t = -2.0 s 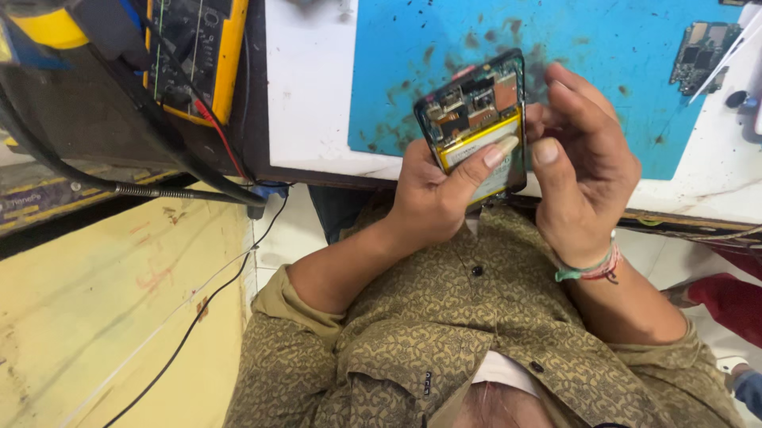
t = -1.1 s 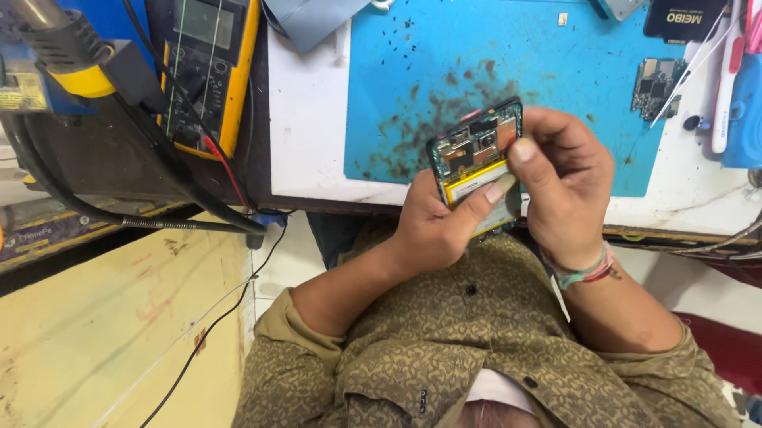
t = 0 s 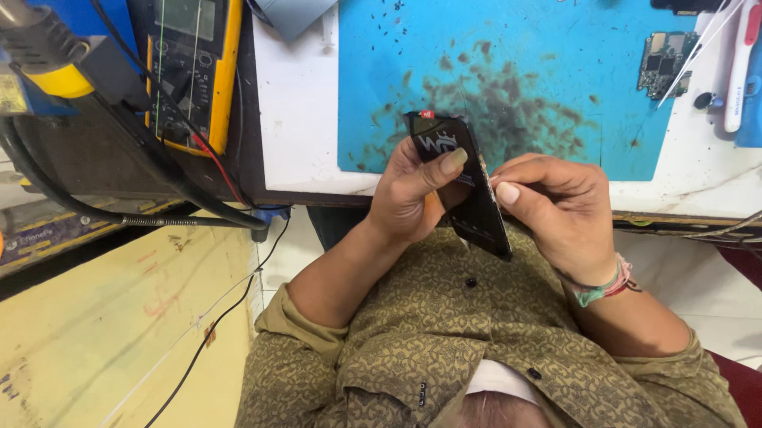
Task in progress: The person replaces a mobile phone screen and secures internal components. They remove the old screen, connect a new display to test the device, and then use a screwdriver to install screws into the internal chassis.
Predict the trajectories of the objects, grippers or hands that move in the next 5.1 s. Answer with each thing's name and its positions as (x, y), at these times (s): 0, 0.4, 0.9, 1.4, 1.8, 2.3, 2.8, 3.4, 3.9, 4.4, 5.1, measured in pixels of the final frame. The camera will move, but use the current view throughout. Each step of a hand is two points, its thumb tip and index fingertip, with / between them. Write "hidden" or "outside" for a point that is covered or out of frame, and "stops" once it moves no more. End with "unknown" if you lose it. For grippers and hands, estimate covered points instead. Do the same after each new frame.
opened smartphone with new screen: (464, 184) (461, 187) (459, 186) (459, 185) (459, 185) (459, 185) (459, 185) (461, 184) (463, 187) (462, 180) (515, 84)
left hand: (453, 160)/(461, 151) (456, 165)/(461, 151) (456, 166)/(462, 153) (457, 165)/(463, 154) (457, 165)/(462, 156) (458, 166)/(463, 153) (459, 165)/(463, 151) (460, 163)/(465, 149) (462, 165)/(466, 151) (462, 157)/(465, 148) (466, 138)/(471, 111)
right hand: (505, 190)/(497, 186) (501, 198)/(497, 193) (498, 196)/(496, 193) (498, 195)/(495, 192) (498, 196)/(497, 193) (500, 194)/(498, 193) (501, 195)/(498, 194) (504, 194)/(500, 193) (504, 195)/(501, 193) (505, 184)/(502, 190) (530, 144)/(526, 119)

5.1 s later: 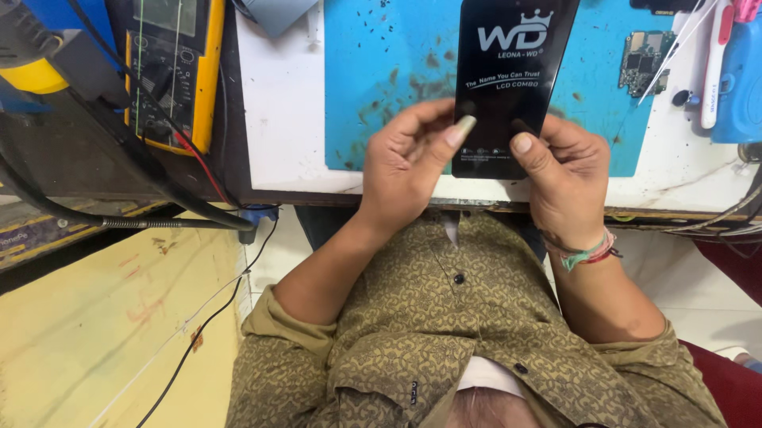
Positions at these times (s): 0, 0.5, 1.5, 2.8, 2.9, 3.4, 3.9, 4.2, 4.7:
opened smartphone with new screen: (506, 81) (502, 84) (496, 92) (485, 67) (489, 68) (512, 74) (468, 131) (487, 97) (488, 98)
left hand: (457, 135)/(462, 108) (462, 133)/(471, 111) (479, 142)/(491, 120) (486, 126)/(495, 109) (486, 128)/(498, 109) (505, 135)/(520, 116) (429, 185)/(437, 156) (299, 271)/(294, 276) (233, 327)/(221, 324)
right hand: (520, 141)/(516, 115) (513, 135)/(509, 111) (516, 143)/(508, 120) (653, 229)/(638, 226) (657, 228)/(637, 228) (590, 248)/(584, 256) (473, 178)/(464, 151) (486, 144)/(477, 122) (488, 146)/(478, 124)

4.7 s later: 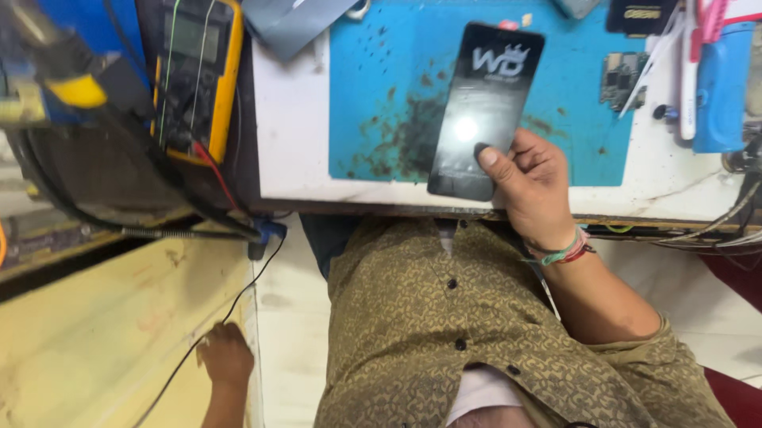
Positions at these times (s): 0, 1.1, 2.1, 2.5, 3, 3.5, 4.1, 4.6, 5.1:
opened smartphone with new screen: (486, 112) (496, 107) (506, 109) (511, 106) (517, 105) (530, 102) (539, 110) (512, 130) (488, 142)
white charging cable: hidden hidden (203, 350) (254, 340) (243, 342) (234, 342) (234, 345) (229, 346) (239, 341)
left hand: (237, 335)/(226, 331) (230, 306)/(228, 304) (398, 231)/(406, 210) (457, 209)/(472, 200) (458, 202)/(471, 197) (453, 203)/(464, 204) (451, 202)/(463, 203) (450, 212)/(448, 170) (429, 195)/(438, 182)
right hand: (487, 155)/(477, 135) (494, 153)/(489, 140) (509, 136)/(487, 127) (519, 134)/(491, 129) (522, 140)/(498, 122) (523, 144)/(506, 112) (509, 162)/(512, 130) (488, 178)/(487, 156) (480, 182)/(468, 165)

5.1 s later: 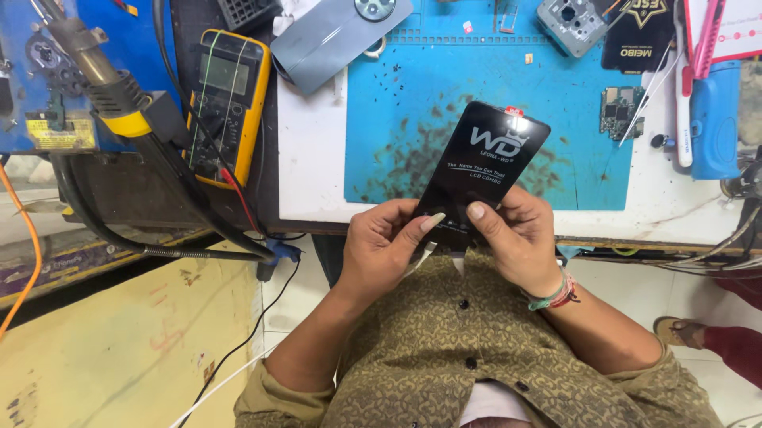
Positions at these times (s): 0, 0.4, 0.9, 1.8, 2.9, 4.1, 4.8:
opened smartphone with new screen: (482, 174) (471, 185) (477, 179) (458, 163) stops
white charging cable: (250, 364) (253, 369) (233, 359) (244, 232) stops
left hand: (430, 222)/(437, 211) (437, 228)/(444, 215) (421, 211)/(436, 182) (503, 231)/(468, 152) (486, 207)/(464, 163) (479, 199)/(462, 172) (476, 198)/(461, 174)
right hand: (476, 210)/(465, 195) (470, 219)/(457, 205) (509, 205)/(528, 159) (540, 176)/(551, 173) (537, 184)/(546, 185) (544, 178)/(550, 168) (532, 168)/(549, 170)

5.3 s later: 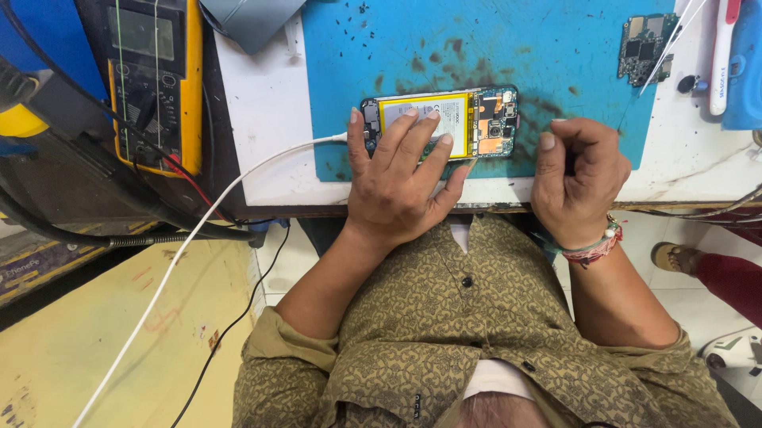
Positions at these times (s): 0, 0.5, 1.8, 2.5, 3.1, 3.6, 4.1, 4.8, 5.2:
opened smartphone with new screen: (439, 125) (439, 125) (439, 125) (439, 125) (433, 128) (435, 126) (433, 122) (441, 124) (443, 92)
white charging cable: (193, 234) (193, 234) (193, 234) (193, 234) (193, 234) (193, 234) (193, 234) (193, 234) (277, 296)
pink utility knife: outside outside outside (704, 77) (596, 143) (590, 142) (594, 137) (602, 136) (721, 88)
left hand: (461, 169)/(445, 143) (462, 169)/(445, 144) (465, 175)/(452, 141) (467, 170)/(453, 136) (479, 188)/(462, 131) (479, 188)/(463, 130) (475, 182)/(461, 128) (436, 178)/(431, 114) (449, 148)/(413, 96)
right hand: (552, 131)/(563, 128) (529, 139)/(565, 123) (748, 10)/outside (707, 80)/(723, 74) (572, 108)/(583, 102) (567, 112)/(577, 97) (570, 114)/(578, 99) (572, 90)/(590, 83) (690, 64)/(749, 21)

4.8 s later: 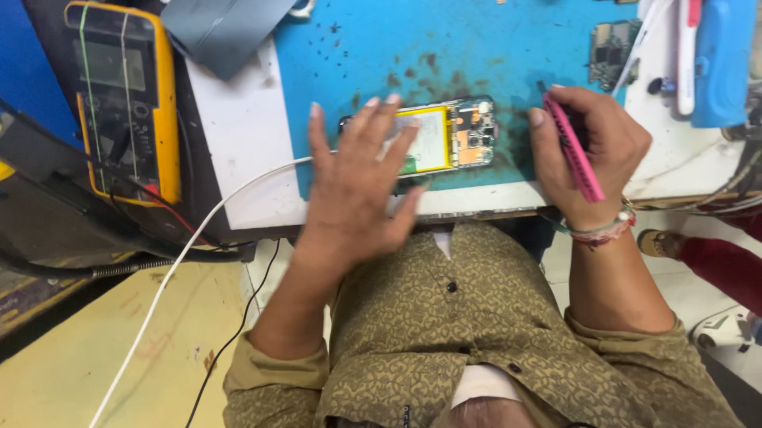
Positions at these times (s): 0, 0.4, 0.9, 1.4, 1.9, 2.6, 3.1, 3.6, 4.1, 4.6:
opened smartphone with new screen: (419, 140) (418, 110) (416, 111) (416, 111) (407, 113) (398, 101) stops
white charging cable: (190, 243) (270, 323) (250, 409) stops
pink utility knife: (571, 145) (674, 96) (687, 47) stops
metal tweezers: (638, 48) (638, 48) (638, 48) (611, 113) (461, 156) (509, 206) (481, 218) stops
left hand: (417, 193)/(409, 133) (428, 164)/(389, 117) (434, 191)/(374, 135) (429, 281)/(409, 241) (437, 229)/(376, 165) (447, 239)/(415, 180) (440, 238)/(418, 181) stops
right hand: (540, 104)/(556, 97) (646, 77)/(693, 37) (624, 96)/(644, 95) (608, 111)/(609, 114) (439, 164)/(440, 124) (480, 196)/(482, 174) (456, 208)/(458, 193) stops

